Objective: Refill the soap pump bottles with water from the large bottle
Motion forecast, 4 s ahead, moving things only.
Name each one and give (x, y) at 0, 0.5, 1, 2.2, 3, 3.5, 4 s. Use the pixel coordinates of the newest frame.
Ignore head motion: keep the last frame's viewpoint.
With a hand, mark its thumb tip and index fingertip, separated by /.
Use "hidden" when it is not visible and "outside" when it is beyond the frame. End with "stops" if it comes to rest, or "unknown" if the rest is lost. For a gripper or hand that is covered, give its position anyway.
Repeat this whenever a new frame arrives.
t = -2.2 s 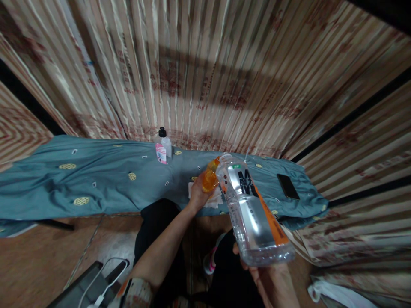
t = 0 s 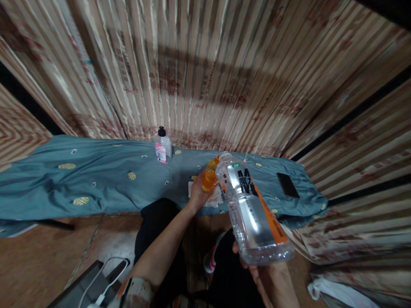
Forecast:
right hand: (260, 243)/(252, 224) (268, 253)/(251, 230) (262, 251)/(250, 237) (265, 259)/(249, 245) (263, 255)/(250, 244) stops

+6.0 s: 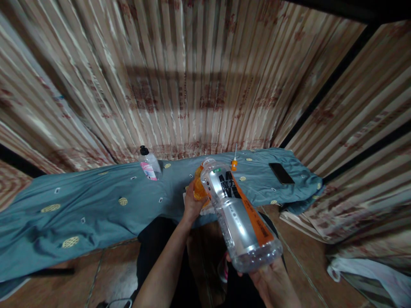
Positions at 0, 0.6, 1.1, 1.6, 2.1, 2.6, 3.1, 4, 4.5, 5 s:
right hand: (256, 258)/(248, 242) (255, 259)/(247, 252) (255, 256)/(246, 243) (259, 261)/(248, 225) (259, 261)/(249, 228) (261, 260)/(250, 227) (261, 260)/(250, 228) (262, 262)/(250, 229) (262, 260)/(249, 228) (258, 257)/(247, 226)

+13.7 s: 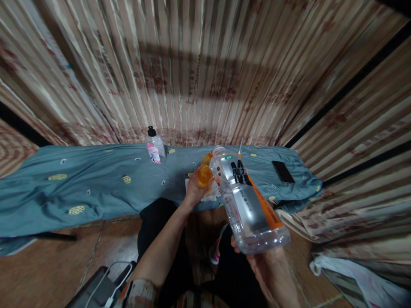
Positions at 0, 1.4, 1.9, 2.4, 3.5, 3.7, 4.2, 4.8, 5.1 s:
right hand: (260, 240)/(248, 223) (257, 233)/(250, 211) (255, 233)/(249, 213) (259, 236)/(250, 212) (257, 235)/(250, 212) (260, 239)/(247, 218) (261, 239)/(247, 222) (259, 238)/(248, 217) (261, 239)/(250, 216)

